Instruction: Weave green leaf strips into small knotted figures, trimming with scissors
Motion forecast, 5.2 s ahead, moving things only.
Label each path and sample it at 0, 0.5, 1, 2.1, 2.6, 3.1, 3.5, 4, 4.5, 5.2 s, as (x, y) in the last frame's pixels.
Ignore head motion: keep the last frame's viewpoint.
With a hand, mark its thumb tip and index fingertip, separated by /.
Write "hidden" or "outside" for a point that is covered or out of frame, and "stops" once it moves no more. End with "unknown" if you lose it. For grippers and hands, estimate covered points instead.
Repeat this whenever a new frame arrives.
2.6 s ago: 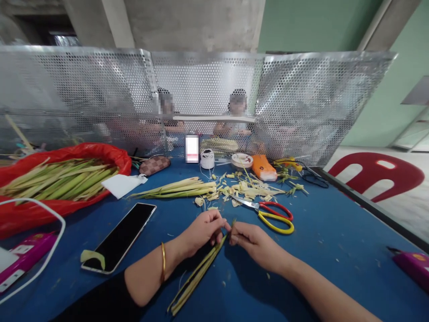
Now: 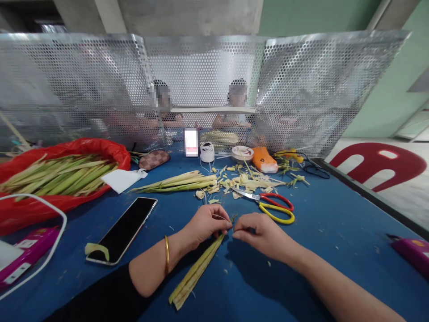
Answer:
bundle of pale green leaf strips: (202, 265) (201, 261) (198, 266) (201, 258) (203, 256) (203, 264) (210, 261) (211, 258) (195, 232) (195, 220)
left hand: (234, 226)/(228, 222) (225, 225)/(228, 226) (228, 223)/(234, 224) (228, 218)/(232, 220) (228, 212)/(227, 218) (231, 216)/(227, 222) (231, 212)/(225, 217) (223, 198)/(226, 207) (224, 204)/(223, 206) (220, 202)/(216, 205)
right hand: (234, 231)/(238, 239) (237, 225)/(230, 225) (235, 227)/(232, 228) (238, 220)/(243, 230) (235, 226)/(239, 234) (238, 229)/(240, 237) (233, 221)/(237, 227) (235, 218)/(239, 225) (238, 220)/(243, 228) (269, 209)/(265, 200)

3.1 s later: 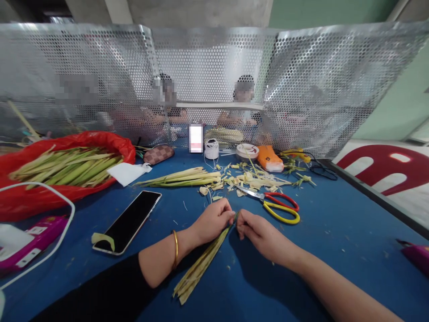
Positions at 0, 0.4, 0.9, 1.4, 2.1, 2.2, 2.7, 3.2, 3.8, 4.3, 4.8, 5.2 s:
bundle of pale green leaf strips: (206, 259) (213, 256) (215, 253) (199, 226) (199, 215) (198, 214) (192, 212) (191, 205) (197, 204) (199, 203) (202, 204) (204, 202)
scissors with red and yellow handles: (271, 202) (271, 202) (271, 202) (271, 202) (265, 199) (265, 199) (260, 200) (260, 208) (253, 232) (255, 234) (256, 232) (256, 230)
left hand: (235, 213)/(231, 219) (235, 209)/(229, 214) (228, 195)/(230, 204) (228, 200)/(227, 203) (224, 198)/(221, 201) (224, 198)/(221, 200) (218, 193)/(215, 197) (211, 186)/(210, 190) (215, 192)/(213, 198) (218, 192)/(217, 194) (219, 195)/(217, 200) (220, 196)/(217, 202)
right hand: (241, 226)/(243, 234) (237, 217)/(241, 224) (240, 215)/(243, 222) (244, 216)/(248, 225) (273, 208)/(269, 199) (274, 207)/(266, 196) (270, 209)/(260, 191) (262, 193)/(249, 207) (257, 206)/(230, 240) (255, 208)/(228, 240) (253, 207)/(227, 237) (249, 209)/(227, 235)

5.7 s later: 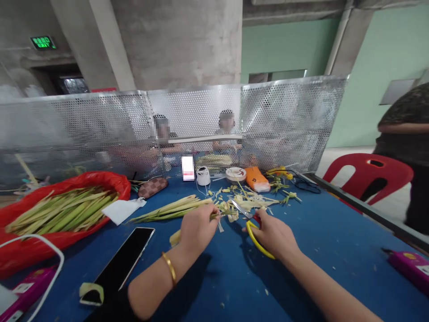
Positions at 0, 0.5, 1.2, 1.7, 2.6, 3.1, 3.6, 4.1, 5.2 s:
bundle of pale green leaf strips: (194, 225) (198, 274) (208, 265) (225, 231) (212, 252) (214, 251) (218, 253) (238, 220) (231, 205)
left hand: (218, 215)/(217, 217) (227, 227)/(226, 236) (225, 238)/(226, 242) (225, 251)/(229, 249) (221, 228)/(223, 235) (223, 235)/(222, 239) (228, 238)/(226, 241) (202, 227)/(210, 218) (229, 240)/(234, 236)
right hand: (247, 224)/(255, 222) (242, 222)/(240, 219) (236, 206)/(233, 211) (238, 206)/(237, 208) (242, 206)/(242, 203) (226, 231)/(235, 239) (227, 217)/(226, 223) (253, 194)/(255, 199) (227, 228)/(228, 232)

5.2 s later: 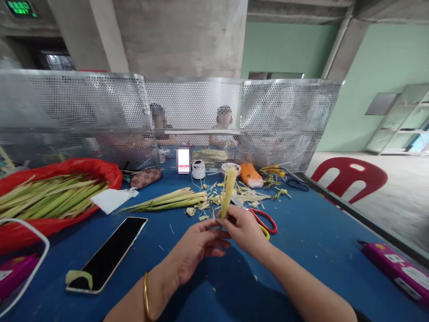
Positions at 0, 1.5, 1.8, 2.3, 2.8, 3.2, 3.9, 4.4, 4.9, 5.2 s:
bundle of pale green leaf strips: (227, 197) (211, 225) (213, 218) (203, 233) (211, 232) (209, 235) (212, 232) (211, 230) (211, 231) (215, 231)
left hand: (224, 229)/(229, 226) (217, 221)/(221, 224) (216, 220)/(220, 229) (206, 218)/(207, 220) (220, 225)/(219, 232) (217, 232)/(219, 234) (213, 219)/(216, 223) (217, 219)/(216, 226) (215, 220)/(219, 223) (218, 221)/(222, 224)
right hand: (222, 219)/(223, 223) (221, 223)/(217, 227) (223, 213)/(225, 217) (209, 251)/(203, 255) (216, 229)/(216, 234) (214, 232)/(211, 232) (221, 213)/(226, 219) (220, 214)/(227, 223) (219, 214)/(225, 224) (220, 212)/(229, 224)

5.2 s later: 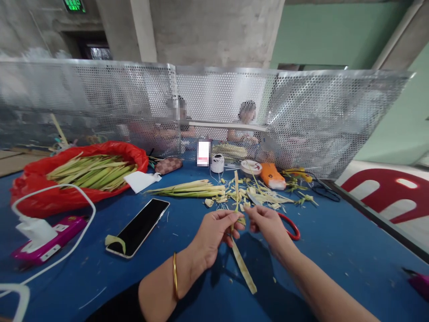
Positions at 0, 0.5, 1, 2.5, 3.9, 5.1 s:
bundle of pale green leaf strips: (237, 224) (242, 228) (242, 241) (222, 228) (232, 225) (234, 221)
left hand: (242, 214)/(244, 218) (254, 227)/(254, 237) (257, 235)/(255, 244) (227, 208)/(230, 211) (232, 208)/(235, 209) (230, 212)/(234, 211)
right hand: (243, 206)/(250, 219) (243, 213)/(244, 219) (237, 223)/(239, 231) (232, 242)/(220, 236) (231, 218)/(230, 224) (252, 210)/(257, 222)

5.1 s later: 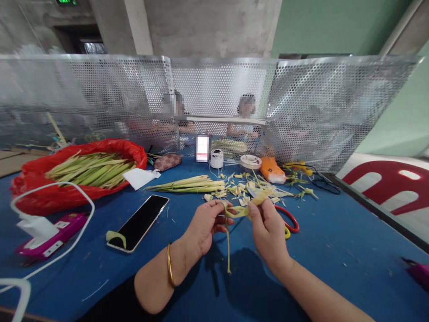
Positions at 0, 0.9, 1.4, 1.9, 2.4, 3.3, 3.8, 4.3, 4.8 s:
left hand: (228, 206)/(232, 205) (228, 204)/(234, 204) (224, 198)/(229, 200) (222, 200)/(227, 198) (227, 201)/(230, 202) (242, 210)/(236, 212) (239, 210)/(244, 210) (235, 207)/(235, 203) (238, 211)/(241, 206)
right hand: (250, 204)/(255, 216) (252, 198)/(263, 216) (246, 201)/(257, 219) (234, 210)/(244, 221) (234, 217)/(227, 217) (239, 211)/(246, 218) (242, 206)/(249, 216) (243, 207)/(237, 206) (249, 202)/(250, 207)

